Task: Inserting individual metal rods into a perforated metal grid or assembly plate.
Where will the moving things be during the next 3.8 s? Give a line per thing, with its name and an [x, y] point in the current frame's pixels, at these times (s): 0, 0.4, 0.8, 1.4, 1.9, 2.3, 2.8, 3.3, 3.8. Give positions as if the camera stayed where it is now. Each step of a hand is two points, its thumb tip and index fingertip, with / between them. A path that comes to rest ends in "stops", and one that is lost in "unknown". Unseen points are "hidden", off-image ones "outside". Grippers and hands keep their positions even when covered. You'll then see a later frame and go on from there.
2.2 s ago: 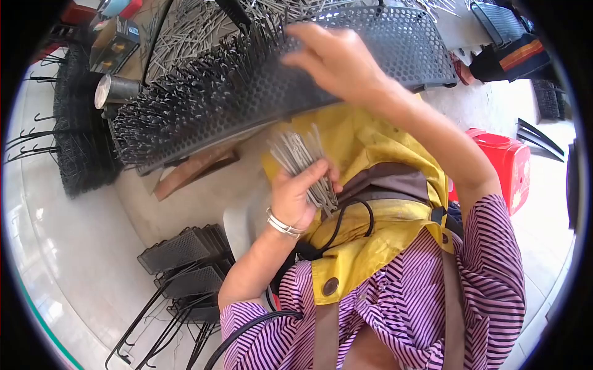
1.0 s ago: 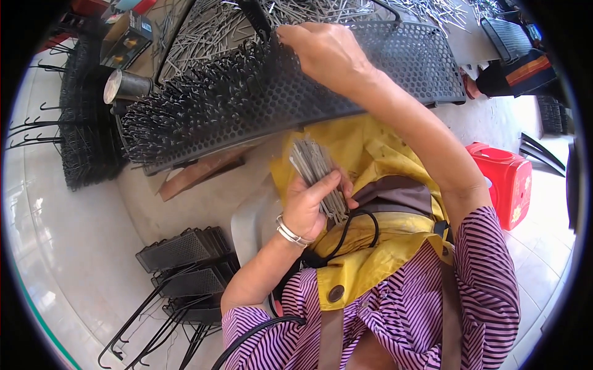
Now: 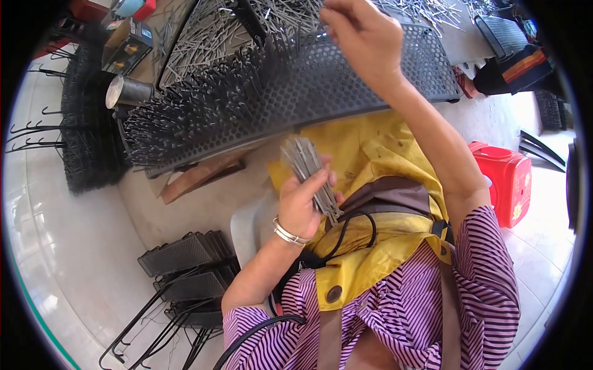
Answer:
thin metal rod: [313, 34] [297, 33] hidden hidden hidden hidden hidden hidden hidden
thin metal rod: hidden hidden hidden [336, 156] [328, 33] [290, 55] [278, 59] [278, 54] [268, 51]
left hand: [323, 172]/[329, 159] [330, 175]/[329, 160] [327, 171]/[324, 156] [333, 175]/[337, 170] [330, 175]/[334, 162] stops
right hand: [330, 11]/[333, 6] [303, 19]/[302, 15] [310, 64]/[300, 46] [338, 145]/[337, 145] [351, 32]/[350, 31] [300, 34]/[300, 30] [291, 56]/[284, 47] [285, 49]/[284, 43] [283, 52]/[281, 48]

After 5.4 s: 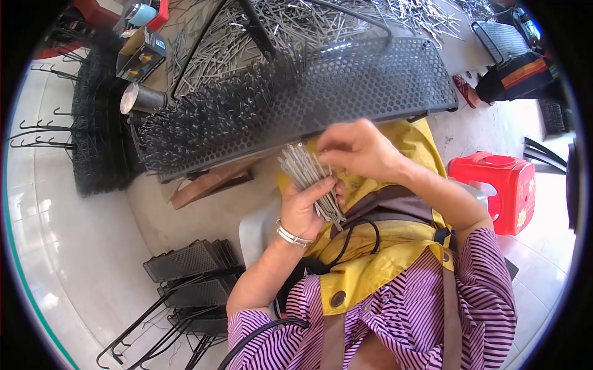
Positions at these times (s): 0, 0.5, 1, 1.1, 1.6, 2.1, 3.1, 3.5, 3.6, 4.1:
bundle of thin metal rods: [312, 183] [321, 185] [325, 186] [320, 183] [319, 183] [310, 180] [313, 183] [310, 183] [312, 183] [315, 183]
thin metal rod: [321, 166] [333, 48] [296, 60] [289, 64] [288, 68] hidden hidden hidden hidden hidden
thin metal rod: hidden hidden hidden hidden hidden hidden [328, 157] [324, 157] [327, 160] [311, 55]
right hand: [322, 152]/[320, 144] [352, 52]/[351, 48] [304, 42]/[306, 35] [296, 54]/[298, 47] [294, 68]/[302, 60] [336, 144]/[334, 143] [286, 71]/[286, 67] [307, 117]/[308, 103] [319, 141]/[317, 132] [326, 43]/[329, 40]

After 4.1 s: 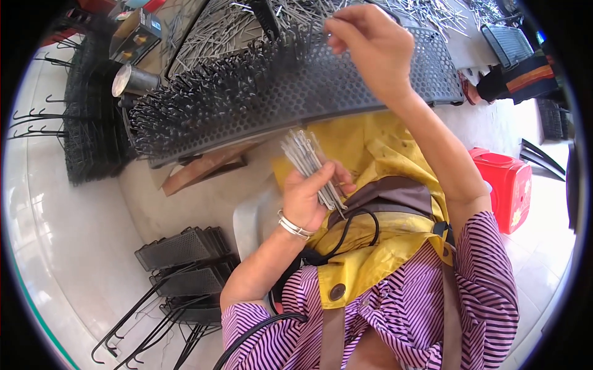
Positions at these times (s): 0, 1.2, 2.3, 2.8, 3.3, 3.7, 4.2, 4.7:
bundle of thin metal rods: [313, 170] [313, 168] [331, 203] [321, 193] [308, 186] [310, 187] [303, 187] [314, 189]
thin metal rod: [315, 36] [284, 48] hidden hidden hidden hidden hidden hidden
thin metal rod: hidden hidden hidden hidden hidden hidden [331, 183] [310, 47]
left hand: [328, 165]/[330, 166] [328, 164]/[328, 162] [346, 205]/[348, 197] [335, 192]/[338, 185] [322, 183]/[324, 175] [324, 186]/[325, 175] [321, 182]/[321, 176] [324, 186]/[327, 178]
right hand: [332, 25]/[335, 22] [292, 37]/[300, 37] [288, 33]/[291, 29] [294, 45]/[300, 33] [301, 46]/[311, 39] [306, 54]/[312, 50] [332, 167]/[333, 164] [316, 42]/[321, 23]

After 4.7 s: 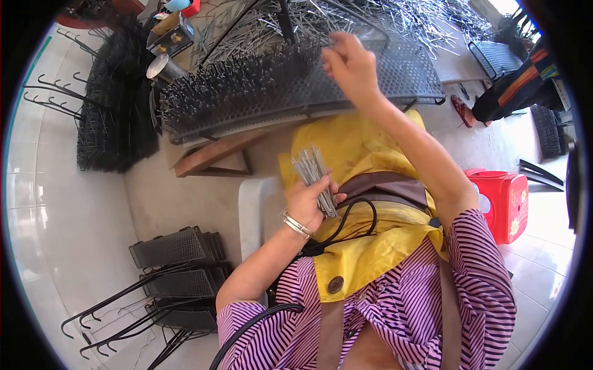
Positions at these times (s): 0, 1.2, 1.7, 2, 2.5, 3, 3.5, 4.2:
bundle of thin metal rods: [316, 180] [304, 179] [310, 174] [299, 184] [299, 179] [306, 176] [310, 178] [314, 184]
thin metal rod: hidden [332, 128] [314, 56] hidden hidden hidden hidden hidden
thin metal rod: hidden hidden hidden hidden hidden hidden [323, 157] [327, 170]
left hand: [326, 177]/[329, 172] [317, 172]/[318, 169] [320, 171]/[320, 163] [310, 180]/[308, 174] [306, 175]/[305, 170] [319, 173]/[316, 165] [323, 173]/[325, 167] [326, 172]/[331, 170]
right hand: [325, 51]/[329, 38] [336, 108]/[337, 104] [319, 44]/[321, 39] [303, 57]/[304, 56] [295, 70]/[296, 65] [315, 81]/[312, 69] [320, 143]/[321, 139] [325, 151]/[327, 150]

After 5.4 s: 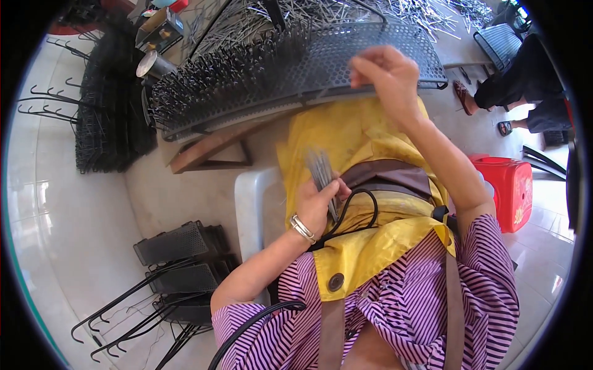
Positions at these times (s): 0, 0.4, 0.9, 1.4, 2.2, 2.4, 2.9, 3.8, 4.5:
bundle of thin metal rods: [323, 183] [313, 179] [304, 159] [308, 159] [301, 159] [298, 160] [300, 159] [302, 162] [297, 164]
thin metal rod: [334, 82] [299, 55] [284, 54] hidden hidden hidden hidden hidden hidden
left hand: [335, 182]/[339, 181] [325, 174]/[327, 171] [314, 155]/[320, 151] [318, 153]/[322, 152] [312, 157]/[314, 147] [312, 158]/[313, 148] [310, 158]/[314, 151] [315, 161]/[315, 156] [308, 162]/[305, 152]
right hand: [357, 61]/[359, 58] [312, 32]/[314, 29] [286, 48]/[285, 42] [313, 124]/[313, 119] [322, 23]/[323, 22] [313, 22]/[314, 22] [310, 31]/[310, 26] [313, 135]/[312, 129] [315, 141]/[318, 138]

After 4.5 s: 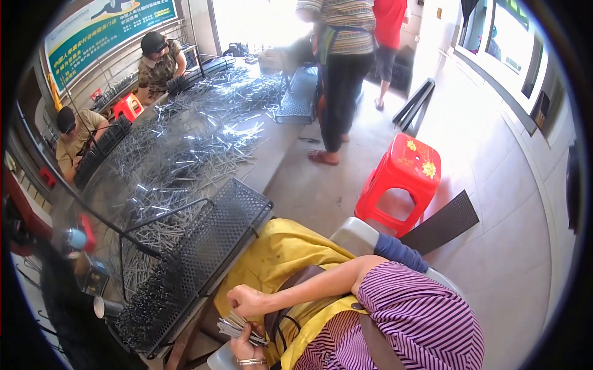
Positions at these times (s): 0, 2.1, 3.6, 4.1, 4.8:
thin metal rod: hidden [243, 319] [167, 270] [170, 266] [175, 260]
right hand: [236, 310]/[236, 307] [228, 310]/[229, 308] [171, 269]/[170, 266] [169, 264]/[168, 265] [173, 258]/[173, 254]

